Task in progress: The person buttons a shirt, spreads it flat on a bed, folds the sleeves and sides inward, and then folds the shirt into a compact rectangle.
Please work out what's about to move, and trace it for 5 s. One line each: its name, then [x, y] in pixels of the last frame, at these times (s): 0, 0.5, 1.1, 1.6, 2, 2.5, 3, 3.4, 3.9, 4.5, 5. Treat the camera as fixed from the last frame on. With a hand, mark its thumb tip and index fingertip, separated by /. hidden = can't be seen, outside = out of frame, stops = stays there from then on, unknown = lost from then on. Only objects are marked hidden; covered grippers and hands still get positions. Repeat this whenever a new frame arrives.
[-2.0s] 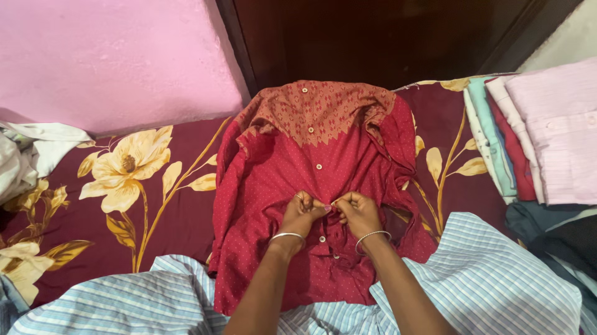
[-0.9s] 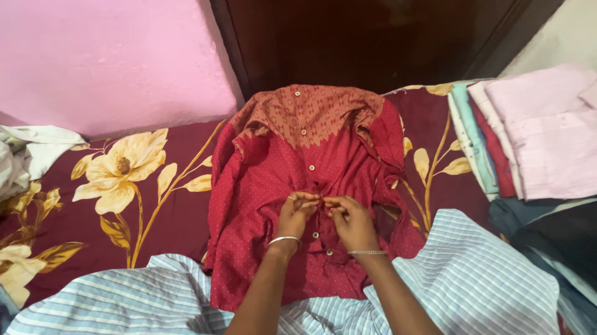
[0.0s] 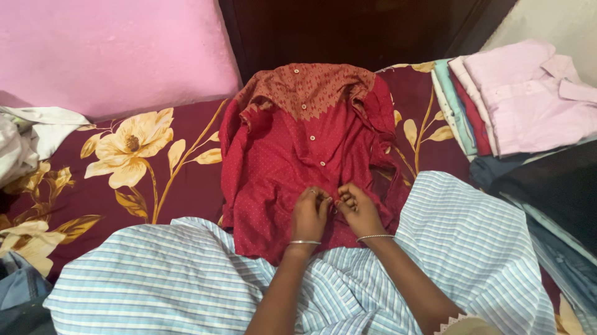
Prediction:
left hand: [326, 199]/[325, 198] [324, 200]/[324, 198] [326, 203]/[326, 194] [331, 201]/[322, 194] [328, 201]/[320, 199] [323, 200]/[311, 198] [325, 199]/[313, 203] [322, 203]/[329, 184] [325, 207]/[323, 205] [330, 209]/[331, 207] [333, 203]/[335, 197]
right hand: [337, 203]/[337, 195] [337, 205]/[335, 198] [334, 204]/[336, 202] [332, 209]/[336, 205] [331, 210]/[336, 201] [334, 203]/[335, 198] [341, 198]/[337, 195] [346, 195]/[346, 191] [351, 202]/[348, 197] [343, 209]/[346, 207] [347, 199]/[342, 190]

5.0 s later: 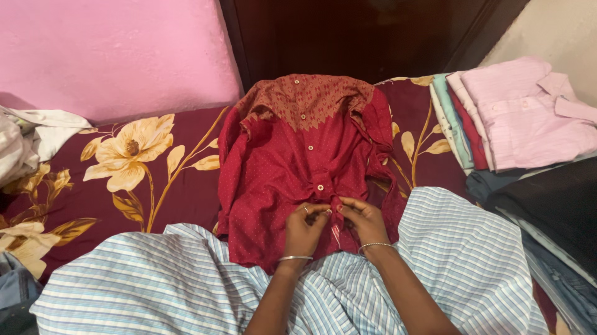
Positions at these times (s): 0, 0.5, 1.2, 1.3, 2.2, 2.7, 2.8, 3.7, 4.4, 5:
left hand: [327, 213]/[329, 207] [327, 213]/[325, 207] [325, 214]/[325, 210] [325, 214]/[324, 211] [324, 214]/[324, 209] [322, 210]/[311, 198] [320, 209]/[309, 199] [319, 209]/[305, 208] [276, 185]/[268, 188] [318, 190]/[296, 141]
right hand: [341, 209]/[337, 200] [337, 213]/[335, 198] [335, 214]/[336, 200] [335, 215]/[336, 199] [334, 215]/[334, 194] [329, 217]/[330, 196] [329, 217]/[330, 195] [331, 211]/[331, 205] [359, 178]/[355, 165] [326, 178]/[337, 145]

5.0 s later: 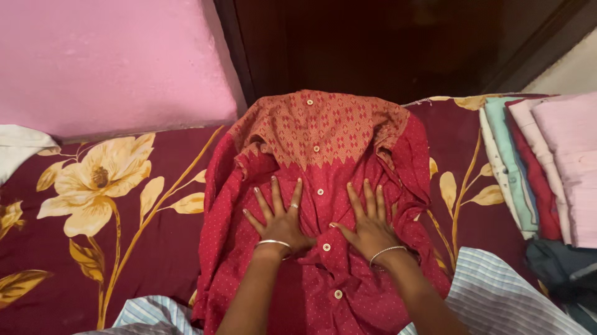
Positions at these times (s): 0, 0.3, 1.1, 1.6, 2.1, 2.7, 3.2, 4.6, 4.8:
red button-up shirt with orange pattern: [322, 214] [321, 215] [320, 273] [325, 246] [334, 248] outside outside [293, 255] [288, 261]
left hand: [322, 246]/[298, 180] [315, 247]/[295, 184] [283, 323]/[273, 321] [257, 233]/[214, 208] [243, 236]/[249, 203] [408, 315]/[430, 265] [387, 329]/[359, 273] [155, 285]/[153, 244] [178, 276]/[167, 216]
right hand: [334, 227]/[351, 184] [333, 225]/[350, 183] outside/[373, 290] [332, 262]/[339, 224] [344, 279]/[342, 243] outside/[403, 162] unknown

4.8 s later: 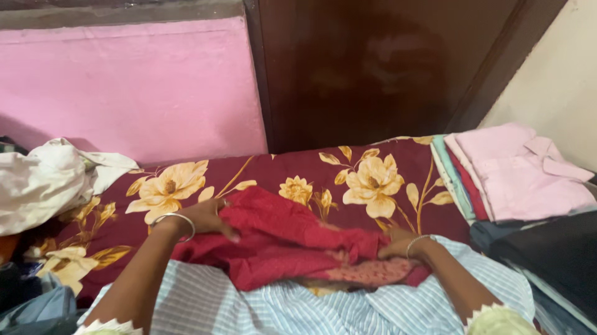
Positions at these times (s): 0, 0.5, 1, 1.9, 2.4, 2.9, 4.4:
red button-up shirt with orange pattern: [298, 242] [290, 120] [300, 188] [309, 207] [308, 205] [303, 207] [299, 195]
left hand: [232, 236]/[223, 205] [185, 103]/[189, 100] [203, 217]/[215, 203] [230, 232]/[219, 244] [211, 208]/[191, 187] [205, 173]/[211, 175] [295, 173]/[296, 159]
right hand: [381, 259]/[373, 248] [429, 109]/[414, 79] [394, 234]/[402, 225] [418, 238]/[414, 239] [312, 224]/[314, 201] [309, 232]/[312, 206] [403, 146]/[405, 136]

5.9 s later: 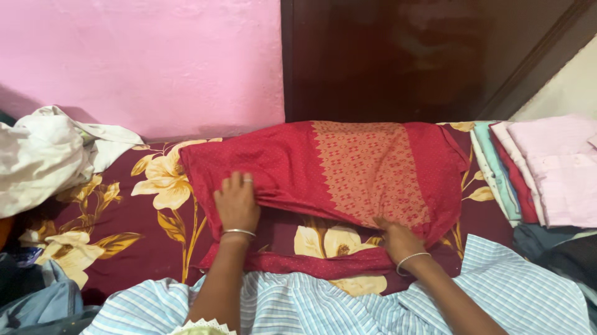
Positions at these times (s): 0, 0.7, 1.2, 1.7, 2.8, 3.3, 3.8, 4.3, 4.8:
red button-up shirt with orange pattern: [322, 186] [323, 192] [327, 195] [326, 196] [328, 197] [327, 194] [335, 194] [327, 183] [327, 181]
left hand: [246, 194]/[247, 177] [227, 210]/[229, 212] [252, 233]/[253, 225] [241, 211]/[239, 205] [243, 214]/[237, 212] [225, 252]/[225, 250] [224, 256]/[223, 245] [223, 201]/[209, 199] [294, 228]/[272, 223]
right hand: [388, 237]/[378, 217] [406, 245]/[405, 234] [392, 251]/[384, 234] [383, 252]/[383, 248] [397, 250]/[384, 243] [444, 232]/[444, 226] [464, 240]/[464, 246] [444, 177]/[437, 180] [434, 199]/[435, 190]

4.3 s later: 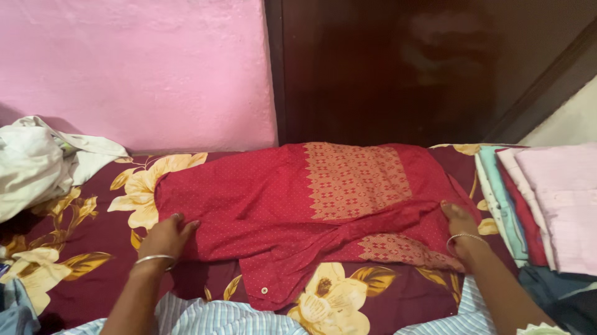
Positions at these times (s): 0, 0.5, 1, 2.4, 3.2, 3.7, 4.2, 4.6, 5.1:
left hand: [195, 225]/[182, 221] [270, 259]/[248, 251] [262, 263]/[254, 241] [214, 215]/[217, 209] [202, 207]/[200, 193] [202, 211]/[190, 200] [204, 230]/[194, 219] [191, 222]/[191, 225] [217, 249]/[219, 227]
right hand: [443, 205]/[435, 206] [430, 230]/[432, 218] [429, 236]/[434, 226] [447, 239]/[450, 232] [451, 241]/[444, 237] [448, 229]/[441, 223] [440, 223]/[446, 214] [370, 261]/[376, 220] [411, 264]/[409, 230]

